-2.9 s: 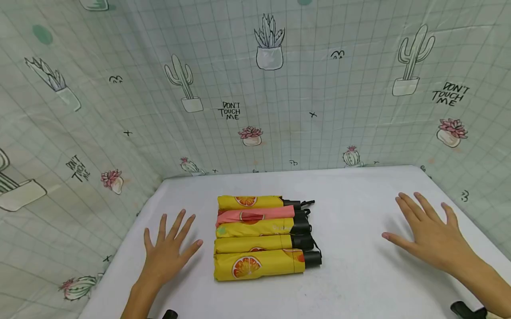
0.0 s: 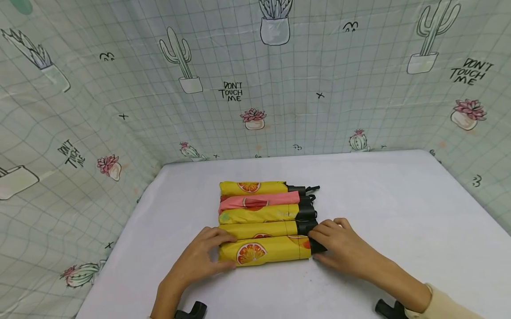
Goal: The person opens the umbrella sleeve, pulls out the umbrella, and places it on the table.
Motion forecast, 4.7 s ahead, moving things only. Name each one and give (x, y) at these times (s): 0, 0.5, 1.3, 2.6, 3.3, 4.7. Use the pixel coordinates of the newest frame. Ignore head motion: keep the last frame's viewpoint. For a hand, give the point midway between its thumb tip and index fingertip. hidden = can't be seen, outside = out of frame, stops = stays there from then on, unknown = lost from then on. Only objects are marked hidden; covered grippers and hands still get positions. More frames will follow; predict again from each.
black folding umbrella with orange print: (317, 245) (317, 246) (320, 245) (327, 244) (329, 242) (332, 243)
right hand: (312, 244) (313, 242) (321, 242) (337, 238) (343, 237) (350, 239)

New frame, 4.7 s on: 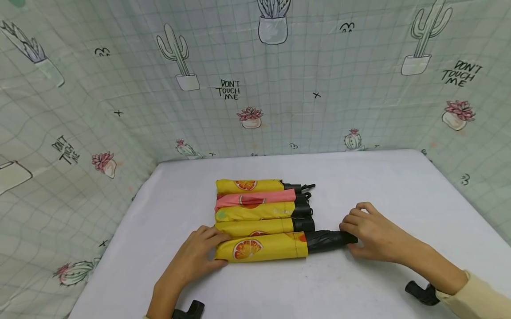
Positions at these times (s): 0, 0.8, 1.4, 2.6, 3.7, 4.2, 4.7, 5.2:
black folding umbrella with orange print: (327, 240) (331, 234) (339, 235) (348, 233) (363, 232) (367, 232) (374, 232) (375, 238)
right hand: (345, 236) (357, 230) (371, 229) (387, 226) (405, 222) (409, 223) (420, 224) (420, 229)

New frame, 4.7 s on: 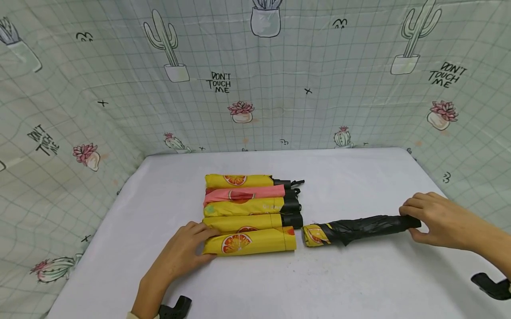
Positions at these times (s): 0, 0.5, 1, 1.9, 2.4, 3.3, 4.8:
left hand: (221, 244) (222, 243) (219, 233) (222, 226) stops
right hand: (404, 220) (404, 225) (387, 217) (313, 217) (296, 221) stops

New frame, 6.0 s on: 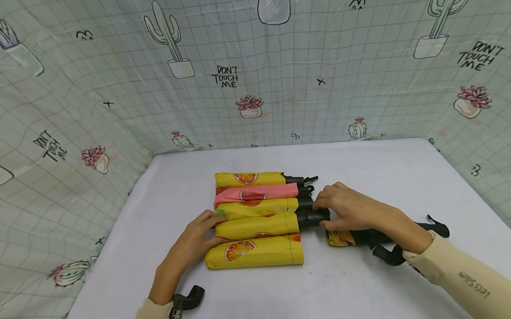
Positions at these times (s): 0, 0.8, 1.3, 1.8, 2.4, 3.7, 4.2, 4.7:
black and yellow folding umbrella: (313, 218) (323, 216) (324, 216) (327, 215) (330, 214) (343, 213) (351, 212) (359, 211)
right hand: (319, 216) (331, 211) (335, 211) (339, 209) (346, 208) (368, 200) (383, 196) (395, 195)

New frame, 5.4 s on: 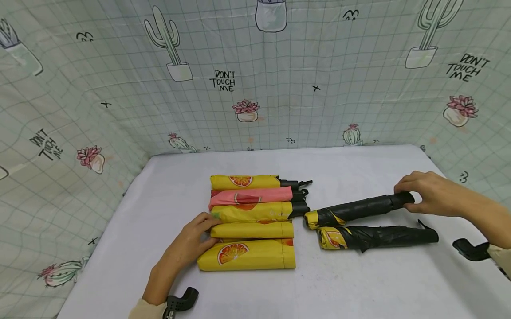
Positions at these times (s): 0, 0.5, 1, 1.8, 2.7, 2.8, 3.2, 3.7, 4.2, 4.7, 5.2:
black and yellow folding umbrella: (359, 209) (368, 213) (377, 201) stops
black folding umbrella: (300, 209) (300, 209) (300, 209) (300, 209) (300, 209) (300, 209) (300, 208) (302, 205) (305, 202) (307, 200) (310, 198)
left hand: (224, 230) (225, 230) (227, 214) (226, 209) (221, 210) (221, 210) (223, 211) (225, 213) stops
right hand: (399, 200) (409, 206) (405, 198) (344, 199) (313, 188) (310, 192) (299, 208) (298, 206) (304, 203) (307, 200) (311, 199)

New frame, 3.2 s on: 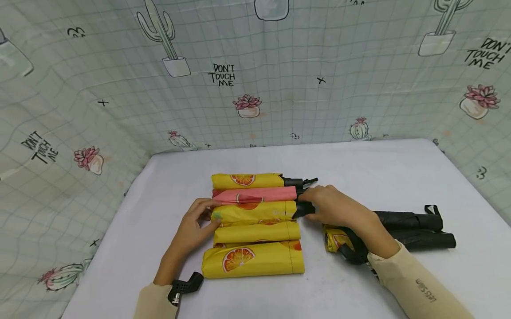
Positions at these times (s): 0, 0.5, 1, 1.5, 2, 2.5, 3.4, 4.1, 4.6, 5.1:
black folding umbrella: (304, 209) (307, 205) (310, 202) (311, 201) (314, 199) (318, 197) (324, 194) (331, 194) (335, 192) (336, 191)
right hand: (303, 208) (302, 206) (308, 203) (311, 200) (316, 199) (324, 197) (334, 192) (352, 190) (359, 186) (364, 183)

